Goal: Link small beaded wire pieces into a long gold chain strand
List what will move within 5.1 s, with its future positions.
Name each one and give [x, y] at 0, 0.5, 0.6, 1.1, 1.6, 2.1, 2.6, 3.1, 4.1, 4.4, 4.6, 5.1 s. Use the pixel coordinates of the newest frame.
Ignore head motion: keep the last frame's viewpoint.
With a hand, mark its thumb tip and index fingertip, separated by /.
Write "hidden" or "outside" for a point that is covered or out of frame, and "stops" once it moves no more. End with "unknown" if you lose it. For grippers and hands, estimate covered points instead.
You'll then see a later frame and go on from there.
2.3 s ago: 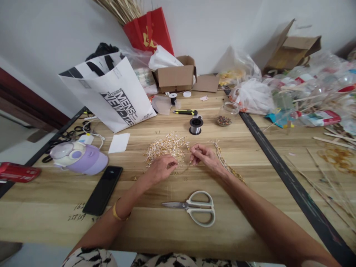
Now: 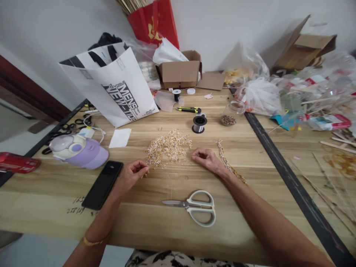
thin gold beaded chain strand: [166, 167] [165, 168] [165, 168] [163, 168] [162, 168] [161, 169] [160, 169] [158, 167] [158, 167] [159, 168] [142, 166] [149, 167]
left hand: [150, 168]/[147, 170] [147, 173]/[146, 171] [146, 173]/[146, 171] [141, 170]/[141, 170] [140, 168]/[138, 171] [137, 171]/[137, 172] [133, 170]/[135, 169] [134, 162]/[131, 165] [132, 167]/[134, 166] [154, 163]/[154, 164] [175, 168]/[176, 168] [185, 171]/[186, 171]
right hand: [192, 158]/[193, 160] [193, 159]/[193, 162] [193, 159]/[193, 162] [192, 160]/[194, 163] [189, 168]/[190, 170] [190, 169]/[190, 170] [190, 169]/[190, 170] [190, 169]/[189, 170] [190, 169]/[190, 171] [190, 169]/[190, 171] [189, 168]/[190, 171] [186, 169]/[188, 171]

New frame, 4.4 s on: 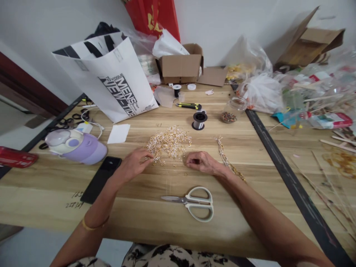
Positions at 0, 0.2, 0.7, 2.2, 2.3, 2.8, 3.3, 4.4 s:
thin gold beaded chain strand: [158, 164] [141, 162] [148, 163] stops
left hand: [153, 159]/[153, 160] [174, 164]/[175, 165] [184, 167]/[185, 167] [183, 166]/[182, 159] [184, 166]/[182, 160] [183, 167]/[183, 163] [183, 165]/[184, 167] [182, 170]/[183, 173]
right hand: [189, 165]/[189, 168] [189, 165]/[189, 167] [186, 166]/[187, 167] [184, 165]/[185, 166] [184, 165]/[185, 167] [184, 162]/[187, 164] [185, 161]/[186, 164] [186, 157]/[188, 160]

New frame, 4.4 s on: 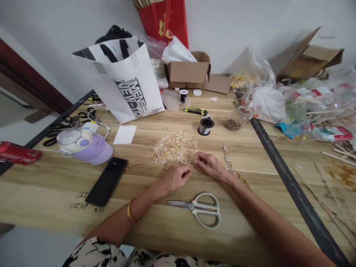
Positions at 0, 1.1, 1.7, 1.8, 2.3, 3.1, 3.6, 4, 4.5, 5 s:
thin gold beaded chain strand: [157, 167] [152, 168] [154, 167] [155, 166] [155, 166] [155, 167] [153, 167] [147, 167] [166, 167] [155, 166]
left hand: [189, 175]/[190, 178] [188, 169]/[188, 172] [190, 165]/[187, 172] [190, 165]/[187, 173] [189, 169]/[190, 170] [190, 169]/[190, 170] [186, 164]/[189, 165] [175, 153]/[178, 153] [174, 161]/[176, 161] [189, 174]/[191, 174]
right hand: [195, 162]/[196, 165] [179, 151]/[179, 152] [189, 169]/[189, 167] [190, 168]/[190, 167] [192, 169]/[190, 169] [192, 169]/[190, 169] [194, 167]/[193, 167] [194, 169]/[194, 170] [194, 170]/[194, 171] [192, 174]/[189, 173]

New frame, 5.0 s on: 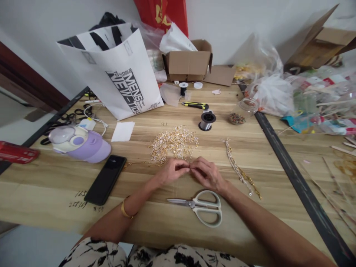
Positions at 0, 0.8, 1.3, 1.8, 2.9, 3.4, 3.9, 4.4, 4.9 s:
thin gold beaded chain strand: [154, 164] [147, 161] [168, 165] [175, 169] [140, 165] [152, 167] [151, 166] stops
left hand: [190, 171]/[191, 171] [183, 160]/[182, 164] [177, 164]/[176, 166] [182, 166]/[181, 166] [179, 180]/[178, 182] [196, 185]/[196, 188] [196, 190]/[196, 191] stops
right hand: [193, 171]/[190, 170] [197, 162]/[196, 166] [200, 158]/[199, 163] [199, 159]/[199, 164] [198, 159]/[198, 164] [196, 160]/[198, 165] [191, 166]/[190, 168] [178, 164]/[170, 160] [161, 165]/[154, 159]

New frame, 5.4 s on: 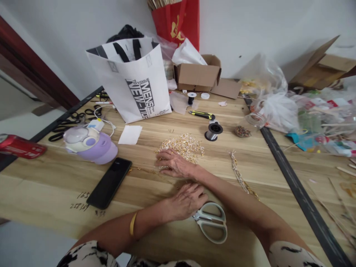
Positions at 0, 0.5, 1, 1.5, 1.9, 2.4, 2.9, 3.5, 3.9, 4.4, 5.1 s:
thin gold beaded chain strand: [154, 172] [155, 172] [154, 172] [154, 172] [154, 172] [156, 172] [175, 170] [155, 172] stops
left hand: [201, 204]/[202, 202] [202, 202]/[202, 200] [201, 202]/[201, 202] [202, 203]/[202, 202] [202, 203]/[202, 201] [202, 188]/[200, 189] [179, 164]/[176, 166] [196, 189]/[197, 193] [196, 188]/[196, 192] [196, 188]/[197, 192] [198, 189]/[196, 191]
right hand: [161, 173]/[156, 165] [179, 171]/[172, 158] [180, 172]/[171, 163] [168, 178]/[159, 166] [186, 179]/[178, 165] [197, 170]/[191, 162] [196, 172]/[191, 166] [192, 173]/[187, 164] [195, 169]/[189, 160] [197, 166]/[192, 162] [197, 166]/[193, 164]

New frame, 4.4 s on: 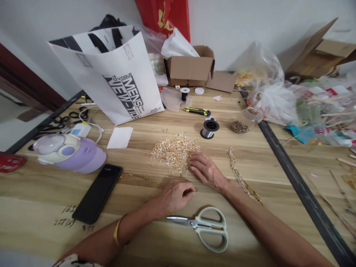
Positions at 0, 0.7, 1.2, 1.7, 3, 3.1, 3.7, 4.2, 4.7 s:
thin gold beaded chain strand: [147, 178] [148, 178] [151, 179] [154, 183] [178, 192] stops
left hand: [193, 193]/[193, 197] [195, 193]/[193, 196] [194, 188]/[195, 191] [198, 189]/[196, 189] [189, 175]/[188, 178] [188, 172]/[188, 175] [181, 171]/[180, 173] [188, 170]/[188, 172] [189, 171]/[188, 172]
right hand: [192, 169]/[187, 165] [193, 170]/[188, 167] [196, 169]/[192, 166] [199, 166]/[195, 167] [200, 162]/[196, 164] stops

